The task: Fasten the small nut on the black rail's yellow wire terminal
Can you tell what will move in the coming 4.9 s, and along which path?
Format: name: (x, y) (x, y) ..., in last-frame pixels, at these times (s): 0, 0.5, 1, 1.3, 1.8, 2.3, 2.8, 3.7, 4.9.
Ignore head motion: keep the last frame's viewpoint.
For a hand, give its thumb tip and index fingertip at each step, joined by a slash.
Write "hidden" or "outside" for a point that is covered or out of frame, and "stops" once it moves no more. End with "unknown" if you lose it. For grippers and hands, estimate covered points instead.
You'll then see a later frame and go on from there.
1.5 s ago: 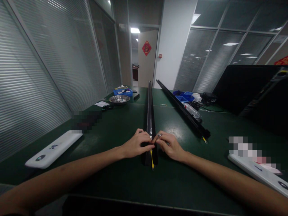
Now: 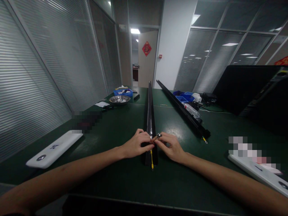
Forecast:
right hand: (115, 141)/(111, 144) (115, 142)/(110, 143) (114, 142)/(111, 144) (114, 142)/(112, 144) (114, 142)/(112, 145) (115, 141)/(113, 142) (119, 138)/(116, 138) (119, 136)/(116, 139) (115, 140)/(111, 141)

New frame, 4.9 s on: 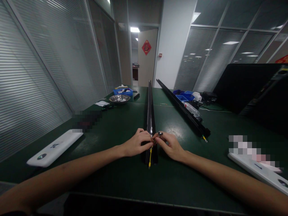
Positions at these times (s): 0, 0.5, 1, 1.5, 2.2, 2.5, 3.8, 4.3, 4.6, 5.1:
small metal socket wrench: (159, 135) (158, 135) (158, 135) (158, 135) (159, 137) (159, 138) (160, 141) (159, 141) (160, 136) (160, 135)
right hand: (115, 139)/(111, 140) (117, 138)/(113, 139) (116, 138)/(112, 140) (115, 139)/(113, 140) (115, 140)/(114, 142) (114, 141)/(116, 143) (114, 146)/(117, 148) (114, 145)/(115, 146) (116, 140)/(114, 141) (118, 136)/(115, 142)

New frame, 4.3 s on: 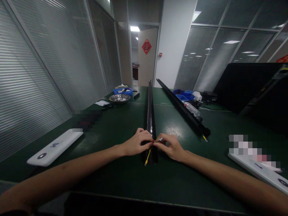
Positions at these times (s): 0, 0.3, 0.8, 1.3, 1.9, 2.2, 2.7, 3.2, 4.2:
small metal socket wrench: (159, 141) (160, 136) stops
right hand: (114, 145)/(115, 146) (116, 139)/(114, 140) stops

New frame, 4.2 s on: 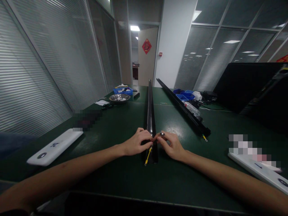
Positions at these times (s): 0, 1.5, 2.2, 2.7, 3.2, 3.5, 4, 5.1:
left hand: (111, 144)/(113, 146) (112, 144)/(113, 146) (112, 144)/(113, 146) (113, 144)/(113, 146) (112, 144)/(113, 146) (112, 144)/(112, 147) (112, 144)/(112, 147) (108, 131)/(102, 138)

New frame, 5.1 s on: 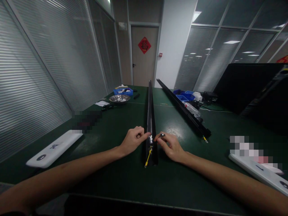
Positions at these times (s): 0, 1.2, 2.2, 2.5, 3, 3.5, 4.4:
left hand: (108, 132)/(102, 139) (111, 146)/(115, 152) stops
right hand: (118, 139)/(114, 142) (118, 137)/(112, 139) (121, 132)/(116, 131) (118, 137)/(114, 135) (114, 139)/(114, 138) stops

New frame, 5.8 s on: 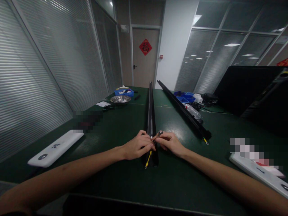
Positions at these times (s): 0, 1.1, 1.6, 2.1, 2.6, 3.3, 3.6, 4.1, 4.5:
right hand: (115, 140)/(112, 141) (115, 139)/(112, 142) (115, 139)/(111, 144) (115, 142)/(111, 147) (115, 143)/(109, 145) (112, 139)/(110, 138) (113, 135)/(111, 136) (111, 132)/(108, 136) (115, 133)/(112, 136)

